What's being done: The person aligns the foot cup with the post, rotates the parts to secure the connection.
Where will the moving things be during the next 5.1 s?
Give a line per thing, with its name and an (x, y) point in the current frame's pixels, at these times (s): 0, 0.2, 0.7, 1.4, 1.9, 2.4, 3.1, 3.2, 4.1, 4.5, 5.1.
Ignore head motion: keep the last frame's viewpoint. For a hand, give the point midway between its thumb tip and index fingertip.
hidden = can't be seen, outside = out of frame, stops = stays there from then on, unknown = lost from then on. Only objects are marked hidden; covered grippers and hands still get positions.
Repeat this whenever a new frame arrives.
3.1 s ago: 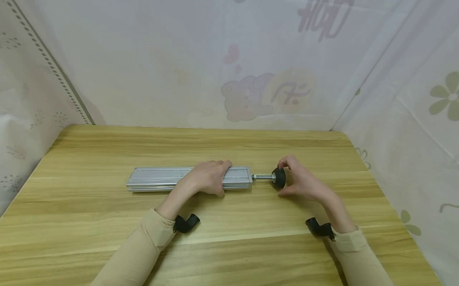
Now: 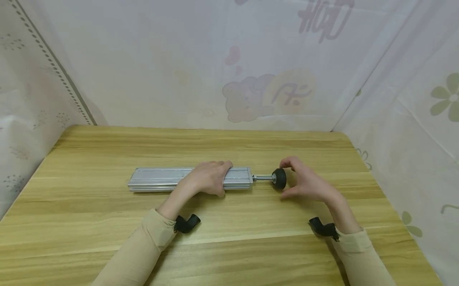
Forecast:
right hand: (275, 181) (275, 183) (276, 179) (275, 171) (276, 183) (276, 178) (275, 172) (275, 176) (276, 177) (275, 172) (276, 182)

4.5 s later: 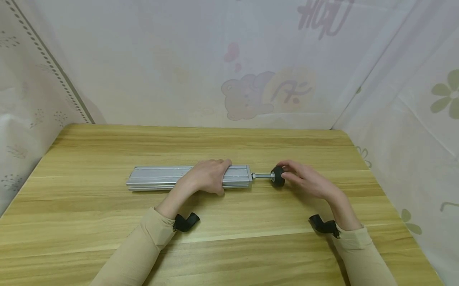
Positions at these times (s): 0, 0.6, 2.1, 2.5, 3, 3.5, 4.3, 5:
right hand: (274, 170) (275, 180) (274, 178) (274, 179) (274, 171) (274, 178) (273, 173) (274, 179)

